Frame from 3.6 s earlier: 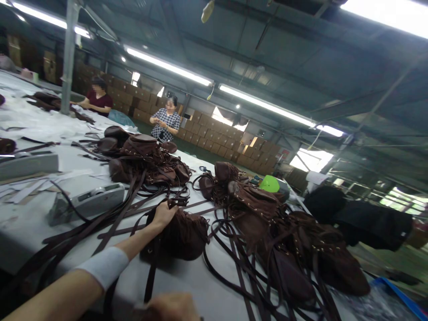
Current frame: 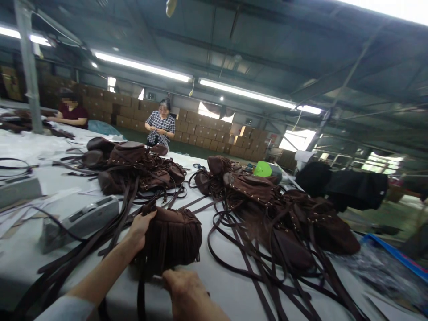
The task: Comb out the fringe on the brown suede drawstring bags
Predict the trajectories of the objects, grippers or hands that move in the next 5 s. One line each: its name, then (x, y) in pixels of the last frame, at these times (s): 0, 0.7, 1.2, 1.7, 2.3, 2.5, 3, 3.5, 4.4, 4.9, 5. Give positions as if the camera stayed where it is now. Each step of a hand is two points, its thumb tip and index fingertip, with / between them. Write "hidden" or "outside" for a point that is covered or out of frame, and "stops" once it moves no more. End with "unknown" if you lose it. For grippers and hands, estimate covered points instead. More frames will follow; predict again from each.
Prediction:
brown suede fringed drawstring bag: (168, 239) (172, 237) (178, 234) (166, 231) (170, 243) (171, 242) (169, 251) (165, 256) (158, 245) stops
small pale comb: (163, 279) outside (181, 265) (187, 275) (169, 295) (161, 302) (190, 256) (178, 293) (180, 257) (170, 264) (172, 266)
left hand: (161, 208)/(160, 211) (176, 228)/(173, 212) (172, 211)/(169, 211) (161, 207)/(158, 205) (161, 209)/(163, 212) (163, 209)/(165, 212) (160, 241)/(156, 221) (186, 257)/(185, 257) (175, 240)/(181, 238) unknown
right hand: (175, 291)/(167, 284) (165, 320)/outside (184, 269)/(176, 269) (189, 273)/(187, 278) (175, 302)/(170, 300) (168, 311)/(161, 309) (189, 250)/(186, 249) (180, 298)/(168, 298) (188, 257)/(181, 258) (177, 265)/(171, 265) (178, 266)/(171, 267)

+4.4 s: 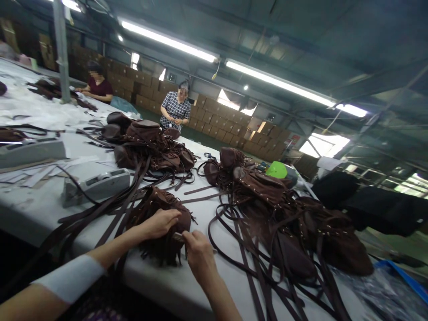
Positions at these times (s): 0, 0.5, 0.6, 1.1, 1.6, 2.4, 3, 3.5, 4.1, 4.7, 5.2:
brown suede fringed drawstring bag: (162, 223) (160, 222) (160, 221) (160, 219) (159, 219) (155, 209) (153, 212) (154, 217) (153, 217) (151, 216) (146, 216)
small pale comb: (181, 238) (170, 242) (171, 245) (159, 272) (172, 264) (142, 304) (191, 249) (170, 240) (150, 281) (157, 308) (181, 258)
right hand: (188, 240)/(182, 239) (177, 245)/(170, 243) (177, 246)/(171, 245) (167, 271)/(161, 271) (170, 262)/(169, 269) (156, 291)/(151, 304) (196, 250)/(191, 244) (174, 245)/(163, 233) (157, 278)/(146, 281) (165, 287)/(157, 276) (188, 261)/(183, 262)

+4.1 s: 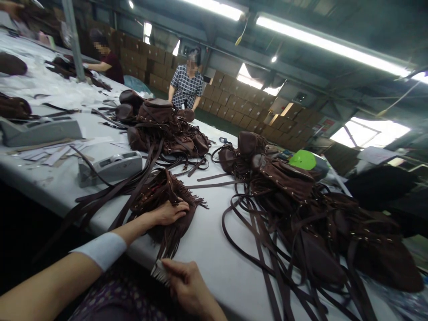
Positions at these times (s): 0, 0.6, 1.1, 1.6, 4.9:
brown suede fringed drawstring bag: (166, 205) (163, 204) (158, 205) (154, 219) hidden
small pale comb: (161, 273) (167, 306) (194, 251) (203, 253) (43, 265)
left hand: (186, 212)/(190, 212) (192, 217)/(180, 226) (192, 211)/(197, 195) (179, 207)/(177, 200) unknown
right hand: (168, 272)/(158, 272) (176, 287)/(169, 268) (202, 256)/(196, 255) (206, 260)/(200, 257) (63, 284)/(52, 260)

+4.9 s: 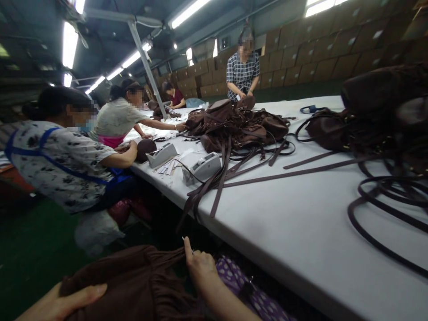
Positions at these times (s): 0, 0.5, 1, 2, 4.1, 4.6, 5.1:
brown suede fringed drawstring bag: hidden hidden (308, 243) (297, 227) hidden hidden (210, 211)
small pale comb: (185, 241) (219, 188) (332, 168) outside hidden hidden (252, 205)
right hand: (198, 257)/(188, 239) (236, 207)/(223, 187) (357, 178)/(339, 160) (417, 200)/(423, 199) unknown

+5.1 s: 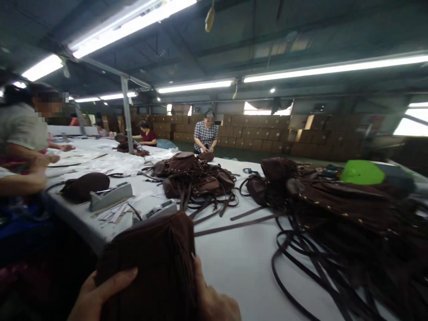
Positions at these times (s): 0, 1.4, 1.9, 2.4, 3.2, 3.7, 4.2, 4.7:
brown suede fringed drawstring bag: (148, 269) hidden hidden hidden (234, 287) (233, 287) (234, 284) (225, 282)
small pale comb: (194, 259) (215, 260) (197, 273) (247, 224) (250, 248) (259, 248) (287, 242) (286, 263)
right hand: (210, 297)/(204, 256) (215, 293)/(218, 253) (216, 307)/(203, 268) (257, 251)/(250, 226) (265, 258)/(256, 242) (276, 261)/(268, 247) (304, 258)/(295, 249) (292, 273)/(286, 275)

